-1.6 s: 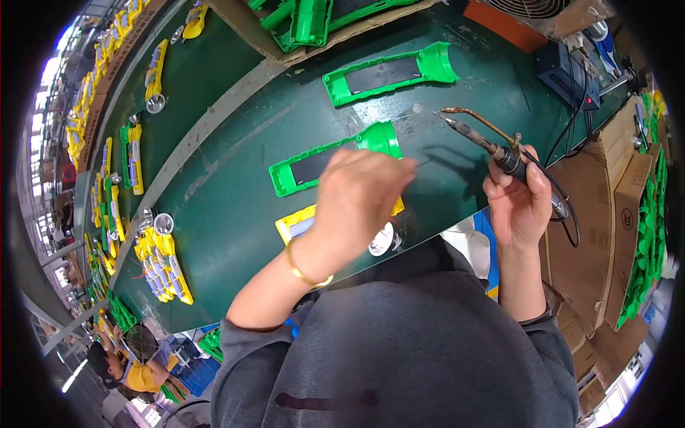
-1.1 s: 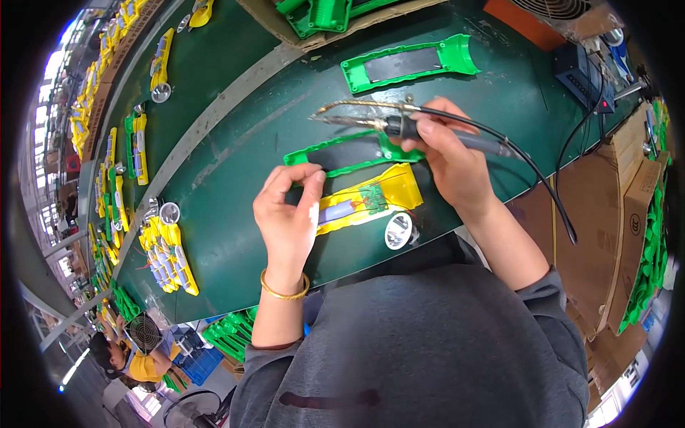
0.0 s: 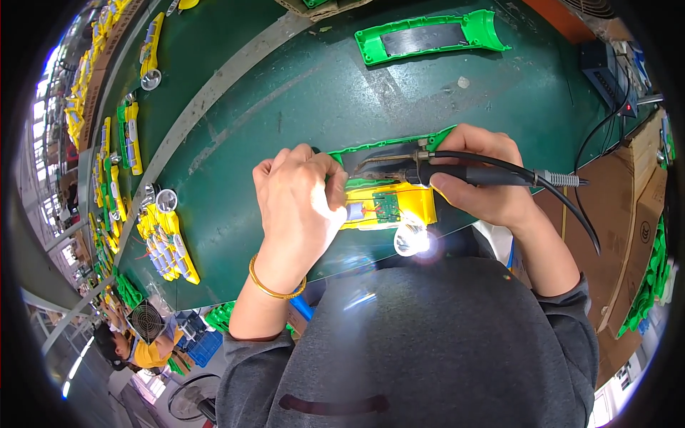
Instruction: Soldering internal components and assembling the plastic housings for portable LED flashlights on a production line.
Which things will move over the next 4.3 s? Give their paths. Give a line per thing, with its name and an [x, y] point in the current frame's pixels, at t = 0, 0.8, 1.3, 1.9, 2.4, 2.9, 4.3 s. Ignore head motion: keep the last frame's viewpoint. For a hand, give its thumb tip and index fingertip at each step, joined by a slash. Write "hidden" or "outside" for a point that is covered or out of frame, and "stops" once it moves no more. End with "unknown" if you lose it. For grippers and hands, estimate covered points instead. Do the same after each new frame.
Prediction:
soldering iron with solder feed tube: [422, 171] [429, 168] [485, 164] [479, 149] [532, 143] [538, 137] [535, 130]
green flashlight housing half: [383, 160] [386, 157] [397, 147] stops
left hand: [329, 183]/[333, 182] [338, 176]/[337, 179] [334, 171]/[328, 154] [416, 176]/[415, 171] [422, 161]/[428, 158] [428, 158]/[432, 160] [448, 149]/[443, 153]
right hand: [437, 182]/[444, 167] [444, 179]/[452, 165] [501, 171]/[501, 159] [500, 151]/[495, 142] [550, 148]/[543, 137] [554, 144]/[550, 131] [542, 142]/[545, 127]

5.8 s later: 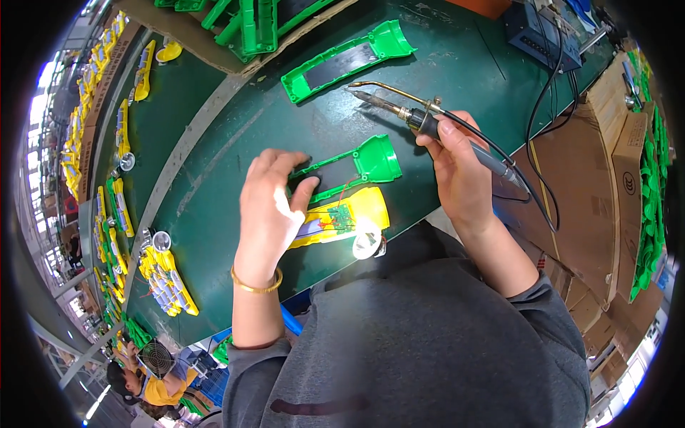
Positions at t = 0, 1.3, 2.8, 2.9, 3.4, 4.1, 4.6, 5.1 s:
soldering iron with solder feed tube: [424, 122] [432, 138] [428, 133] [426, 133] [430, 139] [418, 141] [431, 136] [450, 130]
green flashlight housing half: [340, 173] hidden [125, 162] stops
yellow flashlight body with battery: [143, 73] [143, 73] [179, 231] [173, 239] hidden hidden [184, 242] [184, 242]
yellow flashlight body with battery: hidden [138, 45] [138, 45] [138, 45] [168, 34] [155, 53] [162, 120] [309, 181]
left hand: [303, 181]/[299, 166] [135, 94]/[126, 90] [196, 235]/[171, 233] [194, 245]/[172, 245] [167, 33]/[174, 21] [158, 49]/[160, 46] [171, 123]/[169, 100] [337, 197]/[322, 164]
right hand: [445, 123]/[436, 119] [450, 142]/[448, 136] [446, 141]/[445, 129] [444, 140]/[442, 127] [438, 145]/[442, 132] [423, 149]/[431, 137] [439, 145]/[441, 135] [480, 146]/[461, 125]

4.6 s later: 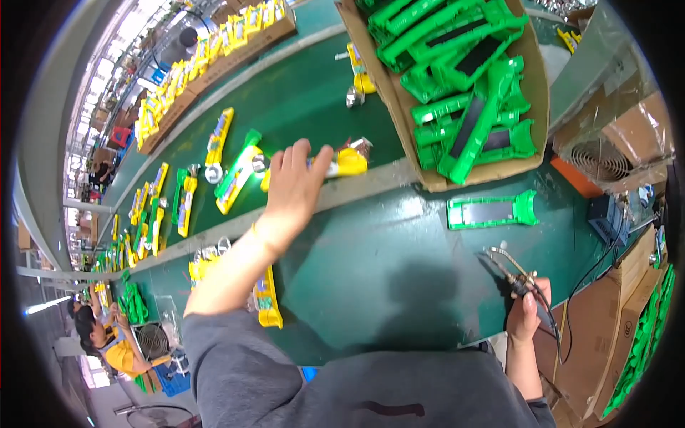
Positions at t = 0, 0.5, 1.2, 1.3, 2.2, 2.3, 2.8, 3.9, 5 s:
soldering iron with solder feed tube: [523, 286] [546, 290] [484, 290] [484, 288] [470, 282] [472, 282] [496, 283] [506, 320] [521, 309]
yellow flashlight body with battery: [321, 168] [431, 293] [444, 299] [445, 300] [442, 297] [445, 297] [454, 294] [462, 285] [468, 286]
left hand: [316, 170]/[328, 149] [438, 310]/[448, 284] [414, 302]/[417, 295] [405, 295]/[409, 289] [393, 302]/[396, 293] [395, 301]/[401, 293] [415, 306]/[416, 301] [447, 292]/[450, 288] [448, 291]/[453, 281]
right hand: [529, 295]/[528, 286] [559, 305]/[552, 288] [501, 293]/[494, 286] [502, 293]/[493, 285] [487, 287]/[479, 279] [488, 287]/[480, 279] [518, 285]/[507, 281] [508, 327]/[514, 318] [527, 316]/[529, 309]

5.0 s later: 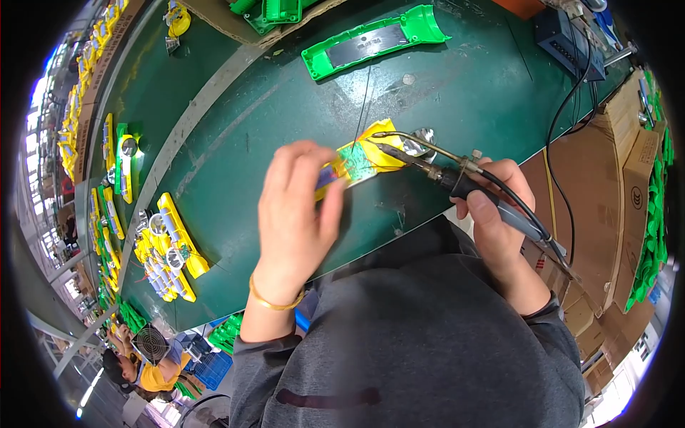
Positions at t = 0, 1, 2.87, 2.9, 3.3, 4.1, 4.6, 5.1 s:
soldering iron with solder feed tube: [458, 183] [456, 174] [470, 173] [468, 169] [471, 155] [483, 141] [481, 136] [486, 127]
yellow flashlight body with battery: [345, 166] [348, 161] [361, 147] [361, 147] [365, 146] [373, 137] [376, 132] [380, 129]
left hand: [334, 180]/[331, 164] [346, 172]/[347, 166] [358, 158]/[353, 157] [358, 157]/[353, 157] [362, 156]/[356, 146] [379, 147]/[377, 140] [384, 140]/[381, 137] [389, 137]/[386, 134]
right hand: [468, 193]/[474, 182] [469, 182]/[473, 170] [470, 182]/[478, 166] [474, 181]/[482, 164] [479, 163]/[487, 152] [497, 149]/[500, 136] [496, 149]/[502, 131] [502, 143]/[505, 123]

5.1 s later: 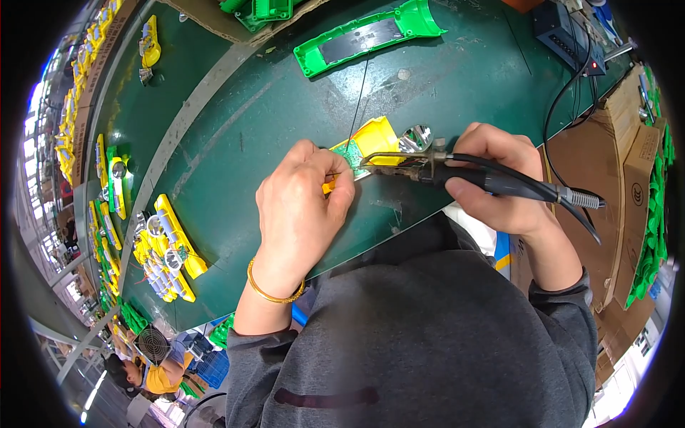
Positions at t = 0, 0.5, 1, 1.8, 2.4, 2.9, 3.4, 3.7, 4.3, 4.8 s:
soldering iron with solder feed tube: [439, 171] [497, 148] [537, 142] [409, 70] [394, 131] [374, 136] [372, 130] [369, 129] [430, 105] [434, 88]
green flashlight housing half: [365, 40] [365, 40] [331, 117] [343, 127] [342, 136] [342, 136] [342, 136] [342, 136] [350, 121] [395, 90]
yellow flashlight body with battery: [341, 160] [345, 155] [346, 162] [351, 170] [345, 184] stops
left hand: [342, 178]/[339, 176] [338, 157]/[337, 140] [294, 148]/[294, 139] [317, 160]/[315, 151] [303, 166]/[304, 167] [303, 157]/[301, 160] [299, 151]/[297, 155] [300, 148]/[297, 152] [299, 140]/[288, 120] [388, 136]/[387, 129]
right hand: [455, 188]/[461, 167] [511, 156]/[511, 144] [553, 148]/[543, 136] [431, 64]/[419, 71] [405, 140]/[411, 121] [389, 146]/[396, 129] [386, 136]/[394, 122] [382, 135]/[391, 120] [439, 109]/[447, 98] [457, 85]/[446, 81]

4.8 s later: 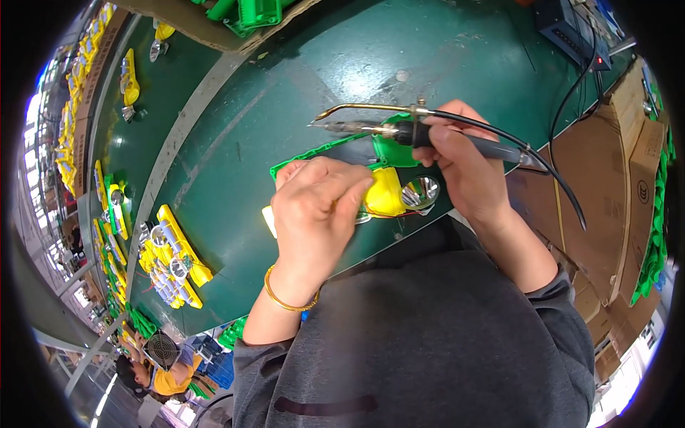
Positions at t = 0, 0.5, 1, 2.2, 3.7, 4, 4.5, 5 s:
soldering iron with solder feed tube: [413, 133] [484, 131] [467, 128] [472, 108] [486, 87] [511, 83] [533, 81] [519, 89]
green flashlight housing half: [345, 153] [345, 153] [345, 153] [345, 153] [372, 159] [353, 155] [178, 43] [168, 75]
yellow flashlight body with battery: [362, 199] [362, 199] [362, 199] [362, 199] [355, 187] [345, 181] [188, 50] [180, 89]
left hand: [365, 184]/[362, 178] [371, 158]/[369, 162] [375, 153]/[371, 160] [387, 141]/[381, 147] [379, 224]/[367, 164] [333, 203]/[330, 154] [177, 70]/[154, 58] [119, 90]/[111, 77]
right hand: [438, 129]/[427, 123] [500, 134]/[499, 122] [481, 137]/[486, 124] [485, 114]/[491, 101] [493, 88]/[483, 92] [517, 95]/[514, 88] [548, 86]/[539, 79] [538, 94]/[530, 87]

